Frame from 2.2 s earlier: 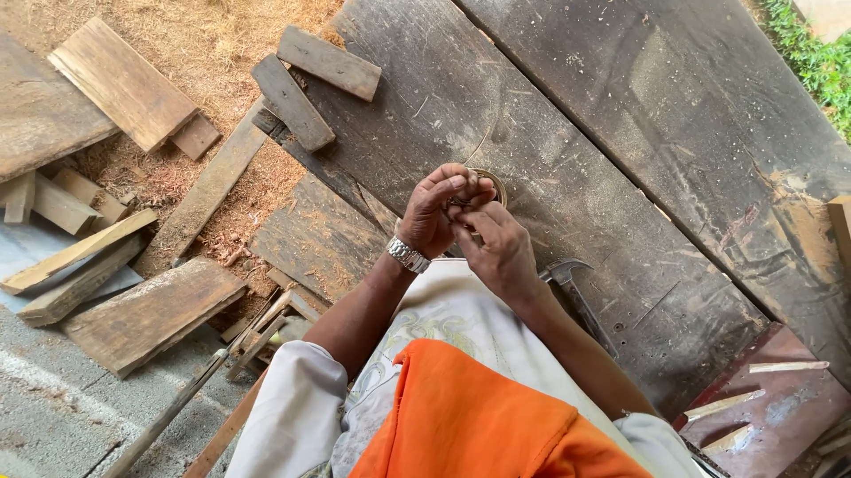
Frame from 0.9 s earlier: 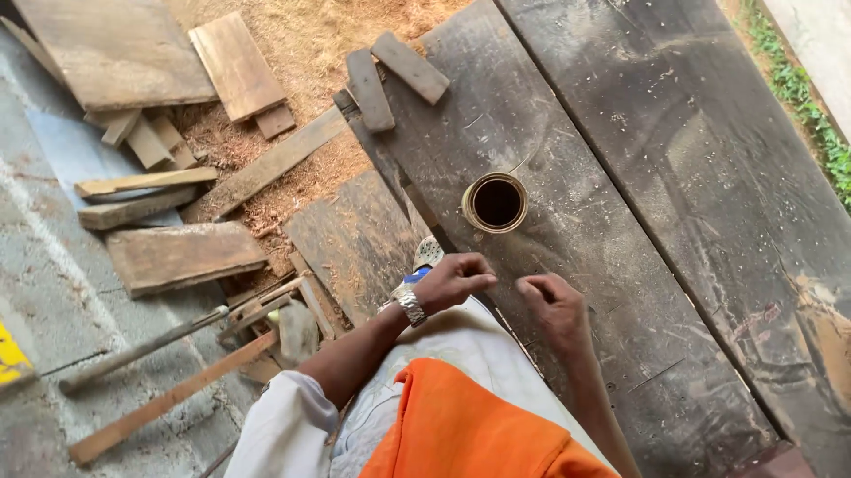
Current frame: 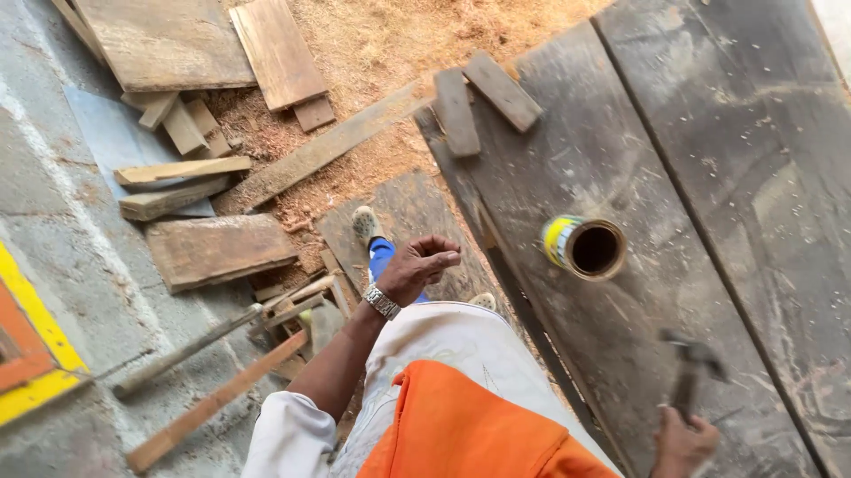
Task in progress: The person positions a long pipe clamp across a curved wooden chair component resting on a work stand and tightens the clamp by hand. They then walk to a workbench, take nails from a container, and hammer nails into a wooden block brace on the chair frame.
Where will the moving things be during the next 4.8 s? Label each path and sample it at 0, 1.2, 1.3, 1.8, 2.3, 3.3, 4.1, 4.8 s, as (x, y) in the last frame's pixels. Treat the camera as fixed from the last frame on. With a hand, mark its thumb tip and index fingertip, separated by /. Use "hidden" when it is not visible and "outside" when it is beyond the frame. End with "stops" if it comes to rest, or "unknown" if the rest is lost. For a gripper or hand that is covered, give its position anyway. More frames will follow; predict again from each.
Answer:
claw hammer with dark wooden handle: (686, 382) outside outside outside outside outside outside outside
left hand: (450, 257)/(455, 253) outside outside outside outside outside outside outside
right hand: (668, 406)/(690, 420) outside outside outside outside outside outside outside

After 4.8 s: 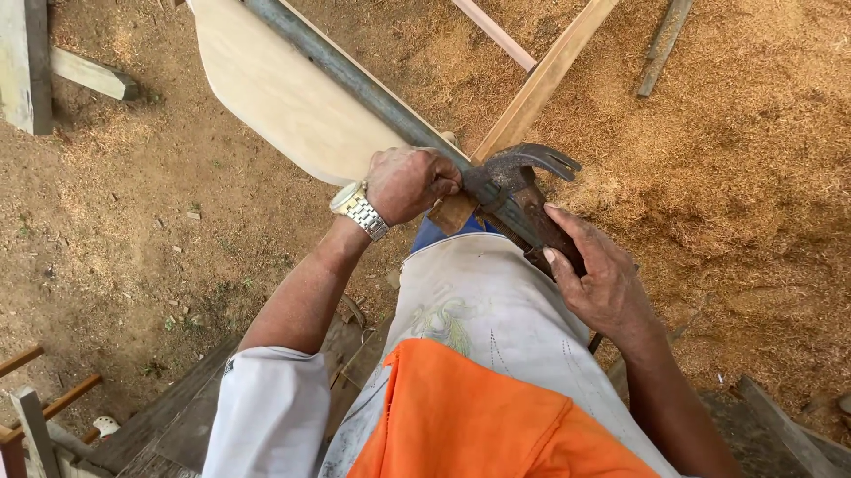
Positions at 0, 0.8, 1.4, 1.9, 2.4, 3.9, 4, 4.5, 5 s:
claw hammer with dark wooden handle: (537, 212) (538, 211) (535, 216) (529, 215) (556, 213) (511, 216) (510, 209) (538, 217) (554, 220)
left hand: (454, 187)/(451, 186) (454, 187)/(452, 184) (455, 188)/(452, 188) (454, 187)/(451, 186) (429, 245)/(421, 247) (460, 225)/(444, 232) (457, 220)/(449, 226) (460, 225)/(442, 236) (460, 225)/(442, 238)
right hand: (547, 254)/(552, 205) (548, 253)/(552, 207) (548, 254)/(552, 209) (546, 258)/(545, 211) (558, 260)/(566, 205) (524, 266)/(537, 222) (518, 263)/(531, 214) (532, 270)/(553, 225) (537, 268)/(557, 225)

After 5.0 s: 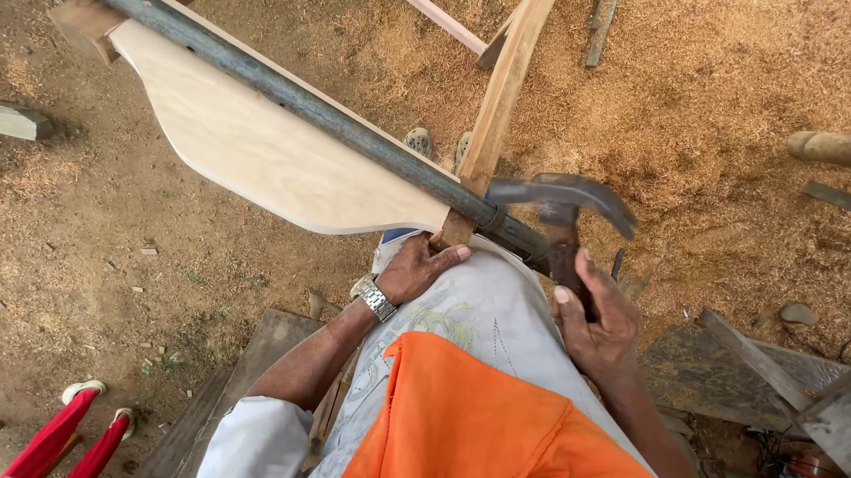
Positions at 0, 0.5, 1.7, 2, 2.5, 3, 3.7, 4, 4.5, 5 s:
claw hammer with dark wooden handle: (564, 248) (514, 248) (514, 252) (531, 250) (516, 254) (551, 243) (529, 231) (515, 244) (551, 231) (529, 237)
right hand: (554, 294)/(569, 255) (529, 293)/(533, 250) (531, 294)/(533, 251) (549, 293)/(561, 258) (536, 295)/(539, 251) (554, 286)/(565, 243) (551, 281)/(554, 233) (540, 283)/(537, 237) (560, 275)/(563, 226) (553, 276)/(555, 230)

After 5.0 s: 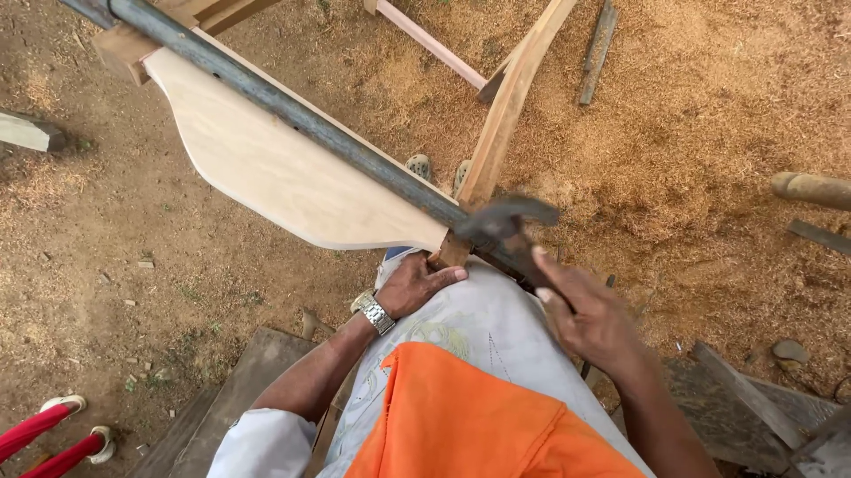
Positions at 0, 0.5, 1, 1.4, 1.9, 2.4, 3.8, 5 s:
claw hammer with dark wooden handle: (523, 255) (626, 257) (567, 234) (549, 230) (601, 210) (580, 207) (607, 198) (539, 225)
small metal nail: hidden hidden hidden hidden hidden (539, 221) (554, 209) (466, 197)
left hand: (462, 274)/(447, 276) (424, 291)/(415, 288) (488, 210)/(536, 197) (503, 214)/(534, 226) (487, 238)/(511, 227) (503, 213)/(523, 196) (542, 209)/(545, 201) (463, 193)/(464, 192)
right hand: (545, 293)/(547, 249) (597, 287)/(622, 260) (522, 268)/(525, 252) (517, 264)/(520, 250) (555, 240)/(553, 233) (541, 228)/(548, 219) (559, 218)/(555, 214) (534, 264)/(560, 229)

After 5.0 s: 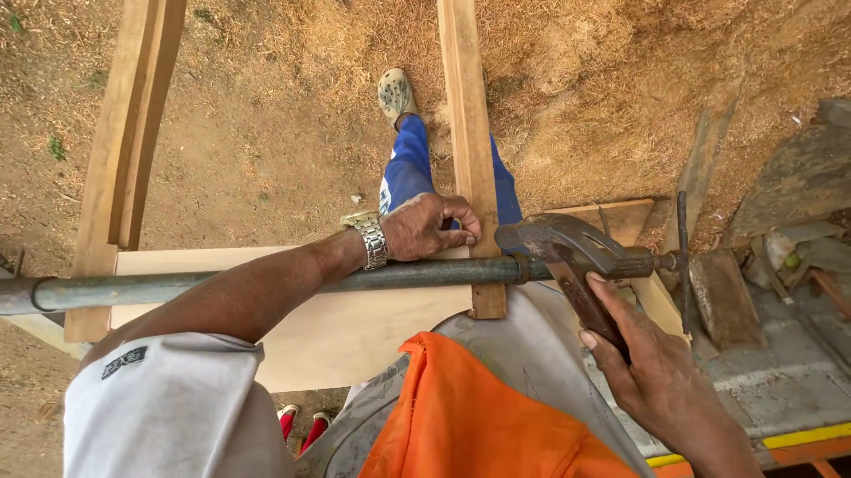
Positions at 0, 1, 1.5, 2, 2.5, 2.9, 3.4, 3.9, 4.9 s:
claw hammer with dark wooden handle: (572, 281) (543, 271) (543, 275) (548, 272) (559, 276) (552, 277) (564, 284) (554, 286) (530, 279)
left hand: (470, 242)/(471, 235) (472, 245)/(471, 236) (472, 245)/(473, 238) (472, 243)/(474, 236) (472, 245)/(474, 239) (470, 238)/(472, 233) (469, 212)/(453, 246) stops
right hand: (587, 341)/(599, 276) (559, 332)/(566, 270) (557, 336)/(565, 278) (566, 338)/(572, 285) (568, 339)/(582, 288) (563, 340)/(575, 289) (569, 331)/(583, 283) (565, 329)/(573, 285) (548, 339)/(559, 290)

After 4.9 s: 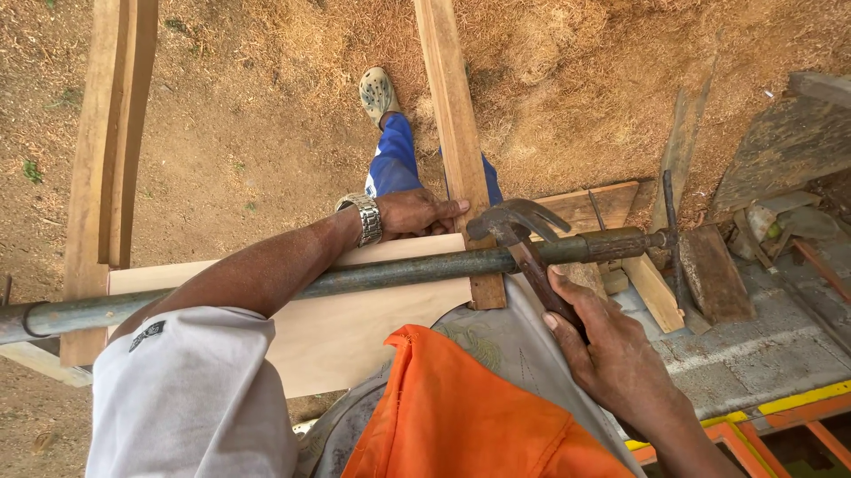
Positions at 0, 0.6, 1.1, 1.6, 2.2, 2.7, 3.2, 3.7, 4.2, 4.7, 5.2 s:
claw hammer with dark wooden handle: (531, 266) (534, 262) (563, 265) (573, 268) (523, 267) (539, 253) (568, 272) (550, 274) (527, 267) (537, 267) (553, 286)
right hand: (553, 323)/(560, 274) (556, 327)/(566, 276) (574, 320)/(588, 271) (573, 323)/(590, 275) (544, 316)/(548, 267) (556, 316)/(566, 267) (568, 319)/(586, 278) (559, 322)/(569, 281) (549, 321)/(548, 266) (553, 324)/(555, 274) (554, 333)/(563, 292)

